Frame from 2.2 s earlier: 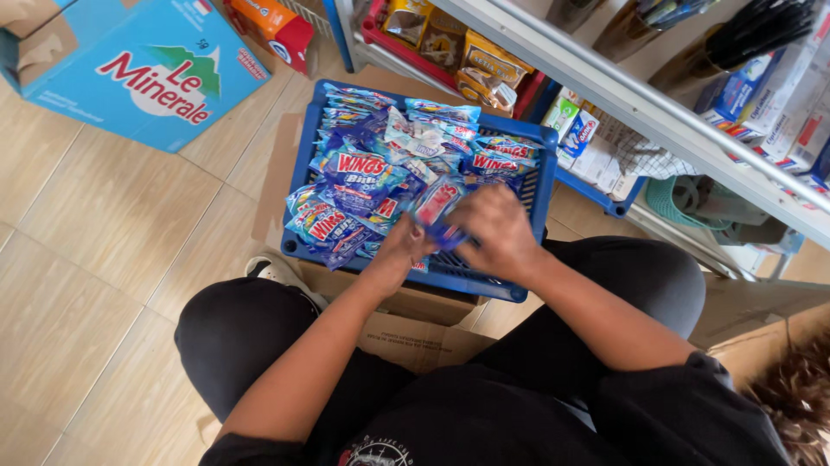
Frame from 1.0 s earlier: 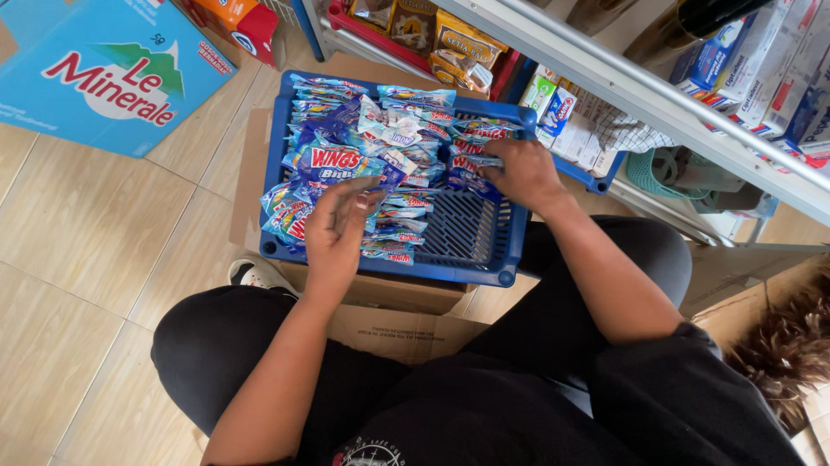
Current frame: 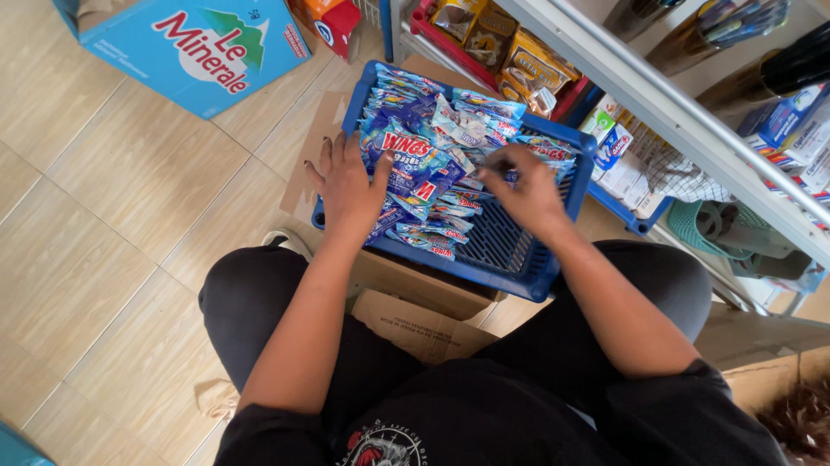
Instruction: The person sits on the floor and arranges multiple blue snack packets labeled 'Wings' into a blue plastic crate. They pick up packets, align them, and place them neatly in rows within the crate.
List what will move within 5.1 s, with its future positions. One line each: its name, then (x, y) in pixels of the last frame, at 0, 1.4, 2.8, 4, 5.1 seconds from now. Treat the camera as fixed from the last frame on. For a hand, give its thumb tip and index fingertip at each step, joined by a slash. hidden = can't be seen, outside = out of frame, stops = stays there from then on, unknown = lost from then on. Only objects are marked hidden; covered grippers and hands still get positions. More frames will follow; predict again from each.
blue Wings packet: (405, 158) (451, 191) (531, 175) (536, 168) (536, 168)
blue Wings packet: (425, 189) (425, 189) (425, 189) (448, 206) (533, 196)
left hand: (389, 155)/(357, 136) (441, 190)/(429, 189) (379, 152)/(376, 135) (443, 221)/(439, 202) (437, 198)/(428, 169)
right hand: (481, 174)/(490, 164) (449, 204)/(458, 186) (543, 180)/(549, 163) (454, 235)/(450, 190) (536, 207)/(544, 194)

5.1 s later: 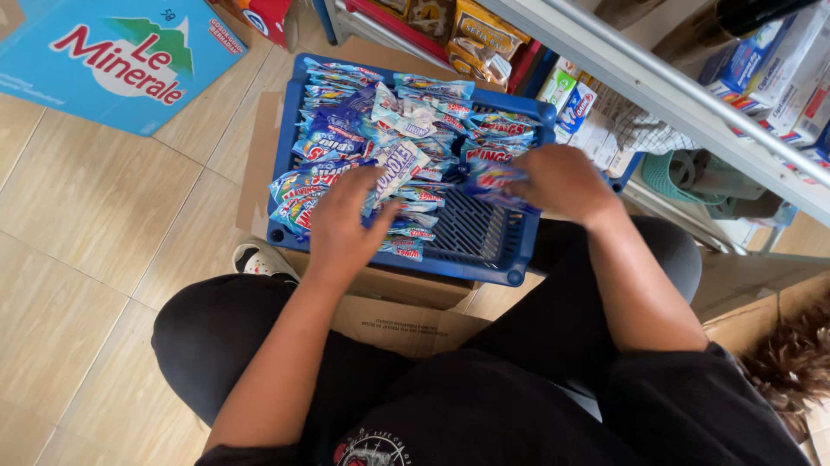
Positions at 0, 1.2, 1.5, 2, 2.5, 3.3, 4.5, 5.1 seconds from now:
blue Wings packet: (499, 185) (467, 178) (458, 189) (498, 183) stops
blue Wings packet: (331, 176) (346, 185) (348, 187) (361, 194) (403, 200) (422, 204) (428, 200) (421, 205)
left hand: (398, 202)/(382, 173) (349, 184)/(309, 165) (364, 192)/(314, 162) (382, 203)/(339, 162) (414, 208)/(390, 171) (420, 205)/(400, 204) (402, 198)/(396, 204) (387, 185)/(384, 191)
right hand: (506, 192)/(513, 177) (466, 187)/(476, 150) (453, 194)/(459, 164) (442, 200)/(443, 173) (429, 217)/(427, 206) (430, 215)/(424, 191) (438, 207)/(430, 192) (438, 207)/(436, 203)

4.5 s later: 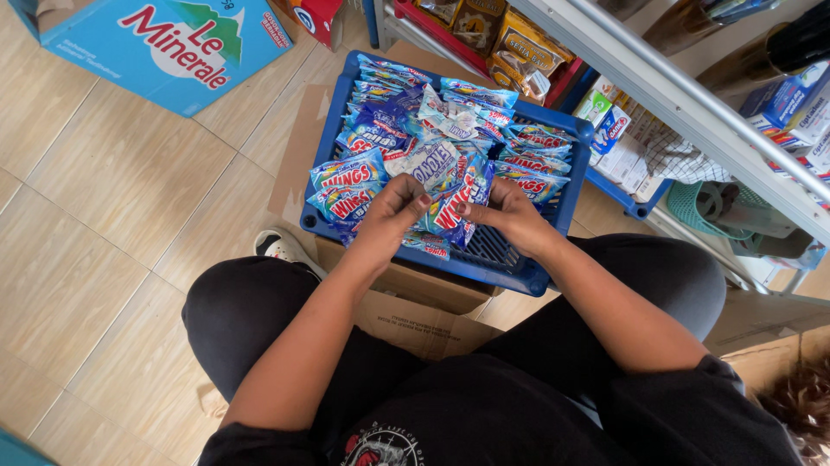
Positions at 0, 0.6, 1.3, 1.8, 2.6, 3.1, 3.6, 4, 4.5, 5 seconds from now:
blue Wings packet: (456, 201) (450, 204) (450, 195) (448, 208) (441, 217) (450, 211) (458, 217) (465, 229) (520, 220) (517, 218)
left hand: (427, 198)/(420, 204) (415, 184)/(411, 189) (443, 198)/(431, 195) (442, 201)/(437, 187) (434, 199)/(431, 199) (448, 218)/(443, 199) (453, 227)/(448, 212) (458, 240)/(454, 224) (312, 159)/(311, 150) (347, 210)/(323, 186)
right hand: (462, 209)/(455, 195) (462, 210)/(460, 207) (452, 201)/(448, 196) (460, 214)/(465, 179) (447, 219)/(451, 203) (461, 212)/(468, 198) (468, 216)/(468, 203) (477, 212)/(481, 210) (526, 205)/(523, 202) (533, 197)/(534, 192)

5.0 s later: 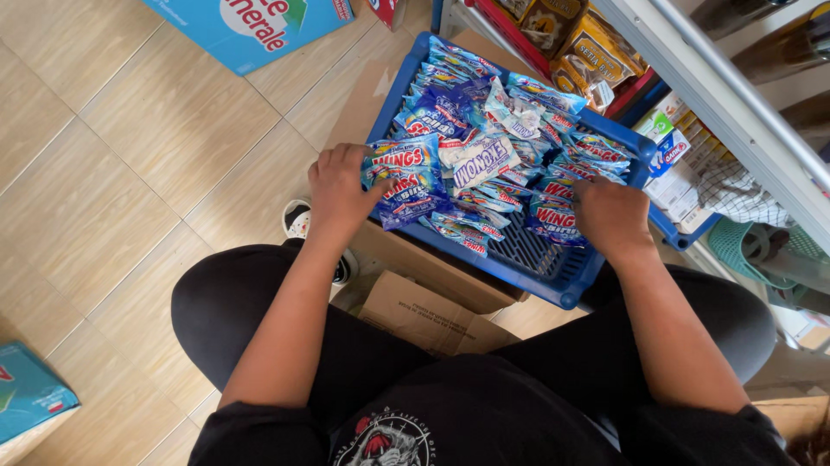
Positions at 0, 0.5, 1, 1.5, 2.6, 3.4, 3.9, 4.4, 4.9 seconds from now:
blue Wings packet: (407, 194) (426, 201) (542, 224) (524, 226) (539, 215) (557, 207) hidden hidden hidden
blue Wings packet: (402, 157) (402, 157) (402, 157) (414, 169) (405, 173) (491, 236) (538, 203) (537, 209) hidden
left hand: (389, 185)/(369, 156) (386, 176)/(378, 170) (445, 195)/(440, 178) (393, 148)/(387, 135) (378, 155)/(375, 136) (465, 239)/(468, 216) (410, 154)/(412, 141) (409, 149)/(411, 135) (421, 149)/(420, 132)
right hand: (579, 203)/(580, 198) (535, 199)/(542, 172) (548, 227)/(553, 202) (525, 244)/(542, 202) (534, 235)/(556, 191) (481, 249)/(486, 230) (536, 226)/(547, 210) (544, 227)/(552, 203) (485, 163)/(496, 134)

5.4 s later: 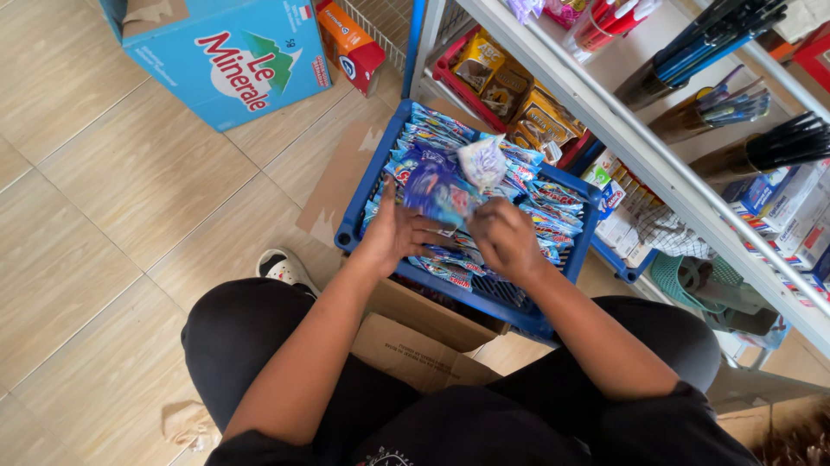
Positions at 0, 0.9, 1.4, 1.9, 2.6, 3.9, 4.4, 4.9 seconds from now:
blue Wings packet: (444, 197) (525, 231) (508, 250) (492, 265) hidden hidden hidden hidden
blue Wings packet: (412, 166) (412, 166) (412, 166) (412, 166) (430, 158) (443, 215) (453, 206) (471, 241)
white Ekonomi packet: (456, 202) (456, 202) (456, 202) (439, 206) (454, 250) stops
left hand: (391, 181)/(437, 203) (417, 203)/(423, 194) (392, 190)/(398, 184) (376, 182)/(380, 172) (438, 216)/(403, 170) (434, 214)/(426, 211) (439, 217)/(434, 202) (459, 245)/(449, 228)
right hand: (469, 225)/(471, 223) (539, 243)/(538, 228) (520, 262)/(522, 232) (434, 207)/(440, 182) (443, 158)/(435, 167) (443, 221)/(445, 209) (454, 207)/(458, 196) (467, 247)/(469, 226)

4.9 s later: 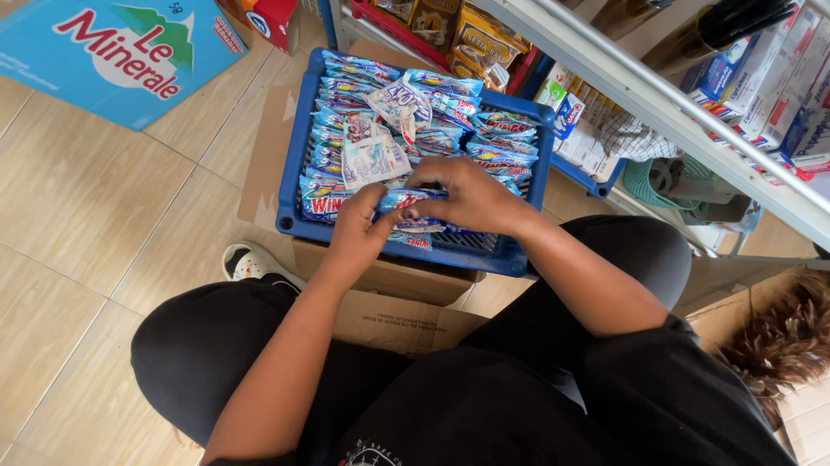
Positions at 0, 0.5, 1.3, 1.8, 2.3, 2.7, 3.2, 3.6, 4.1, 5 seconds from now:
blue Wings packet: (412, 207) (465, 206) (459, 234) (459, 234) hidden hidden hidden hidden hidden hidden
white Ekonomi packet: (402, 217) (402, 217) (408, 160) (403, 192) (464, 223) (472, 227) (468, 236) stops
white Ekonomi packet: (401, 104) (401, 104) (401, 104) (401, 104) (401, 104) (401, 104) (395, 102) (378, 173) (420, 178) (444, 198)
left hand: (407, 210)/(393, 194) (340, 170)/(336, 162) (351, 173)/(351, 169) (399, 206)/(394, 192) (377, 195)/(378, 179) (356, 183)/(356, 173) (363, 181)/(363, 168) (371, 177)/(379, 168) (419, 183)/(410, 169) (431, 199)/(420, 178)
right hand: (411, 214)/(410, 189) (470, 222)/(471, 211) (440, 165)/(434, 153) (422, 200)/(435, 140) (480, 226)/(493, 214) (486, 230)/(493, 199) (393, 127)/(399, 103) (403, 214)/(378, 195) (424, 199)/(427, 172) (450, 220)/(451, 184)

